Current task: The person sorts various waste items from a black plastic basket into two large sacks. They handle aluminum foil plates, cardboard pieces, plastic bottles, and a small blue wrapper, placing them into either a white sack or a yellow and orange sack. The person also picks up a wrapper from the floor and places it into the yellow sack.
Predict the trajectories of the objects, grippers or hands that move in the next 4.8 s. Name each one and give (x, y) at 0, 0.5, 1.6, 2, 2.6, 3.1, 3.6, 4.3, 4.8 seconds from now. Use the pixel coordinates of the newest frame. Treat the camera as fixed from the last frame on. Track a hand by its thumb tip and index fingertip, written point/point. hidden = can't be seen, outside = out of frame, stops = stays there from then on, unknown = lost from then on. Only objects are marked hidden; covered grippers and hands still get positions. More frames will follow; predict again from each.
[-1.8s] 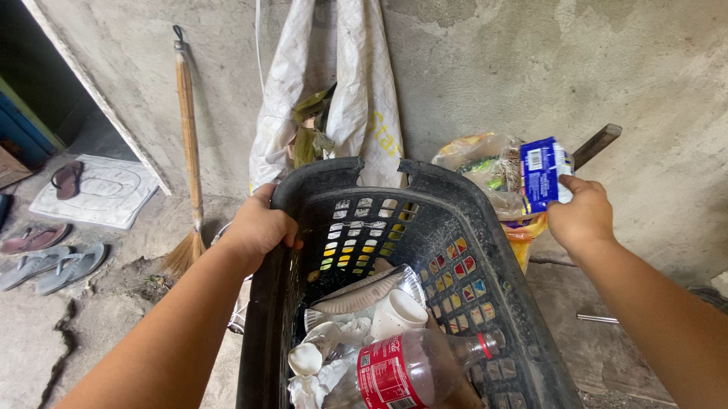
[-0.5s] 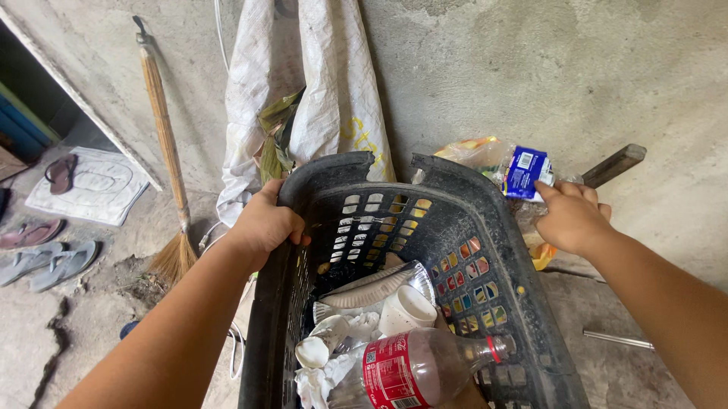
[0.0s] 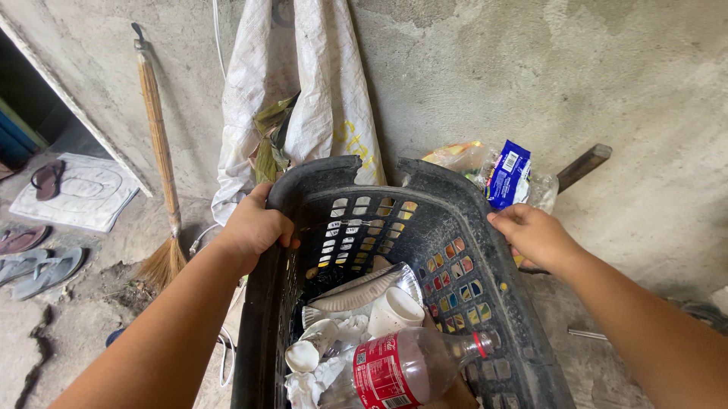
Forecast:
black plastic basket: (392, 293) (386, 319) outside outside (686, 323) (689, 283) (633, 265) (599, 257) (608, 261)
yellow and orange rice sack: (483, 182) (483, 182) (483, 182) (483, 182) (483, 182) (526, 243) (516, 246) (505, 241) (496, 254)
left hand: (286, 239)/(290, 193) (280, 240)/(286, 194) (470, 342)/(460, 335) (531, 316)/(522, 314) (562, 242)/(554, 244) (581, 242)/(569, 234) (560, 241)/(550, 238) (558, 241)/(549, 232) (519, 222)/(512, 223)
right hand: (492, 220)/(497, 225) (483, 304)/(493, 276) outside outside outside outside (700, 312)/outside (668, 297)/(655, 300) (637, 233)/(632, 226)

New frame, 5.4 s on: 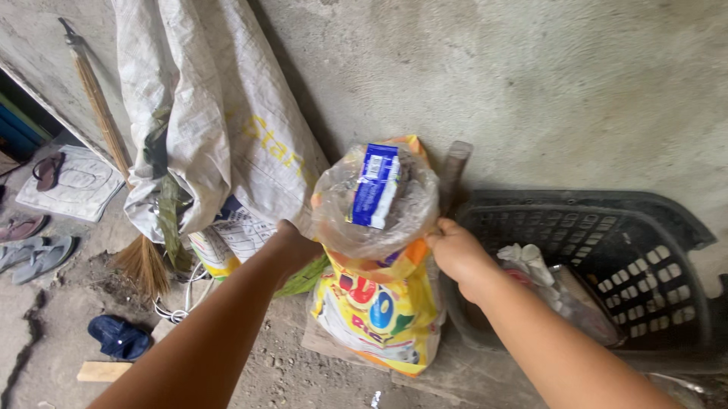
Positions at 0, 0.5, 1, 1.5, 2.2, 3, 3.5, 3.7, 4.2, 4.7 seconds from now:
yellow and orange rice sack: (375, 273) (374, 275) (382, 284) (378, 279) (380, 288) (374, 267) (379, 267) (376, 272) (381, 282) (363, 273)
left hand: (325, 250)/(297, 236) (347, 239)/(323, 207) (356, 241)/(352, 218) (330, 242)/(334, 233) (343, 254)/(340, 257) (290, 210)/(285, 195) (273, 185)/(284, 193) (280, 186)/(288, 201) (277, 194)/(282, 199) (215, 144)/(217, 155)
right hand: (425, 233)/(426, 220) (418, 233)/(431, 203) (445, 246)/(437, 229) (416, 217)/(418, 221) (435, 248)/(426, 228) (477, 222)/(472, 208) (495, 199)/(483, 190) (463, 174)/(456, 180) (446, 198)/(452, 201) (505, 161)/(513, 168)

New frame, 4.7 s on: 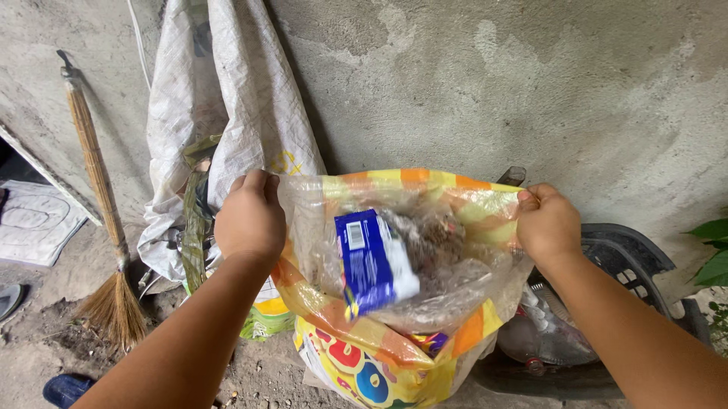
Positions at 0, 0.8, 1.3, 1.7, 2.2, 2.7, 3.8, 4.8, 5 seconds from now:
yellow and orange rice sack: (396, 293) (392, 293) (394, 294) (390, 264) (393, 280) (393, 245) (384, 259) (378, 272) (369, 271)
left hand: (274, 175)/(268, 186) (287, 228)/(293, 221) (305, 266)/(286, 225) (284, 197)/(284, 158) (319, 260)/(307, 213) (311, 185)/(327, 161) (309, 227)/(317, 189) (323, 224)/(306, 178) (311, 219)/(279, 176)
right hand: (522, 190)/(524, 195) (503, 227)/(483, 217) (485, 258)/(496, 227) (487, 220)/(503, 176) (462, 262)/(475, 211) (456, 224)/(495, 164) (459, 229)/(472, 189) (462, 212)/(467, 200) (446, 213)/(453, 197)

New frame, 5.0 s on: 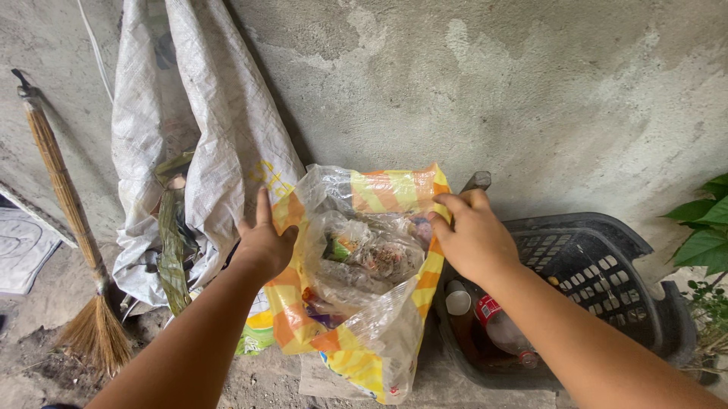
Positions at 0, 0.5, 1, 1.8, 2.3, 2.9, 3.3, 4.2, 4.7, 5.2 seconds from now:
yellow and orange rice sack: (358, 278) (363, 278) (375, 235) (366, 262) (368, 260) (377, 288) stops
left hand: (294, 229)/(258, 187) (298, 273)/(295, 256) (303, 201)/(290, 155) (297, 247)/(311, 224) (304, 240)/(287, 198) (293, 277)/(256, 233) (274, 314)/(239, 261) (148, 406)/(149, 333) outside/(249, 382) outside/(261, 401)
right hand: (431, 216)/(438, 198) (437, 249)/(439, 209) (468, 206)/(481, 158) (421, 234)/(431, 199) (431, 230)/(448, 195) (436, 290)/(445, 220) (398, 349)/(383, 283) outside/(251, 372) outside/(313, 393) outside/(333, 400)

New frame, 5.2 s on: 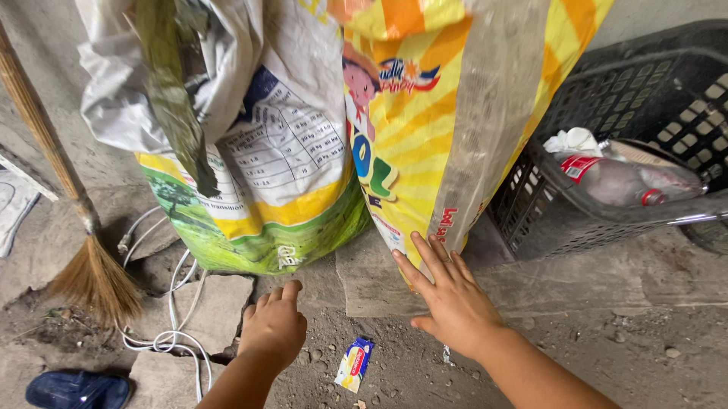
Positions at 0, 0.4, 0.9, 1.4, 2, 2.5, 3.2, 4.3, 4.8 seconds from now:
small blue wrapper: (354, 364) (354, 364) (354, 364) (354, 364) (366, 346) (375, 355) (382, 357) (353, 251) (419, 81)
left hand: (294, 316)/(294, 285) (324, 327)/(319, 297) (341, 348)/(342, 321) (355, 371)/(363, 345) (363, 375)/(366, 350) (364, 364)/(354, 350) (376, 395)/(375, 370) (327, 252)/(330, 238) (359, 55)/(360, 57)
right hand: (410, 325)/(394, 250) (407, 334)/(396, 271) (405, 350)/(401, 296) (406, 362)/(404, 314) (406, 359)/(406, 315) (406, 357)/(408, 316) (409, 361)/(410, 325) (382, 286)/(380, 201) (474, 95)/(467, 75)

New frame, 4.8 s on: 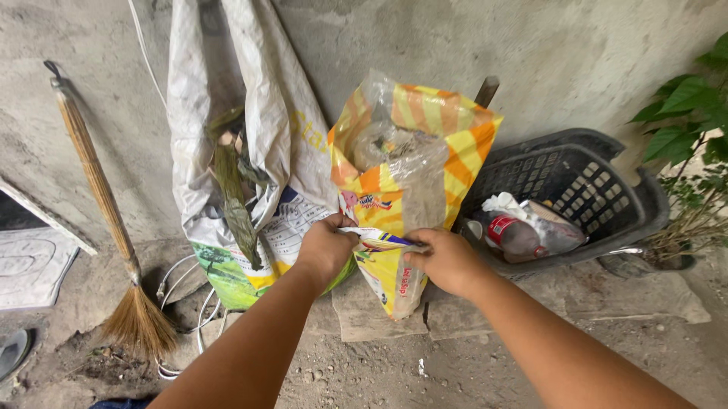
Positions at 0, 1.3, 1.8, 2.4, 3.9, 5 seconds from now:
black plastic basket: (557, 204) (557, 204) (557, 204) (557, 204) (471, 251) (523, 256)
small blue wrapper: (384, 239) (401, 149) stops
left hand: (357, 237)/(357, 230) (382, 151)/(377, 133) (480, 140)/(485, 121) (525, 192)/(523, 184) (506, 225)/(499, 215) (550, 189)/(528, 151)
right hand: (403, 259)/(405, 240) (436, 147)/(435, 109) (527, 122)/(534, 131) (579, 192)/(581, 195) (614, 221)/(614, 230) (704, 154)/(700, 143)

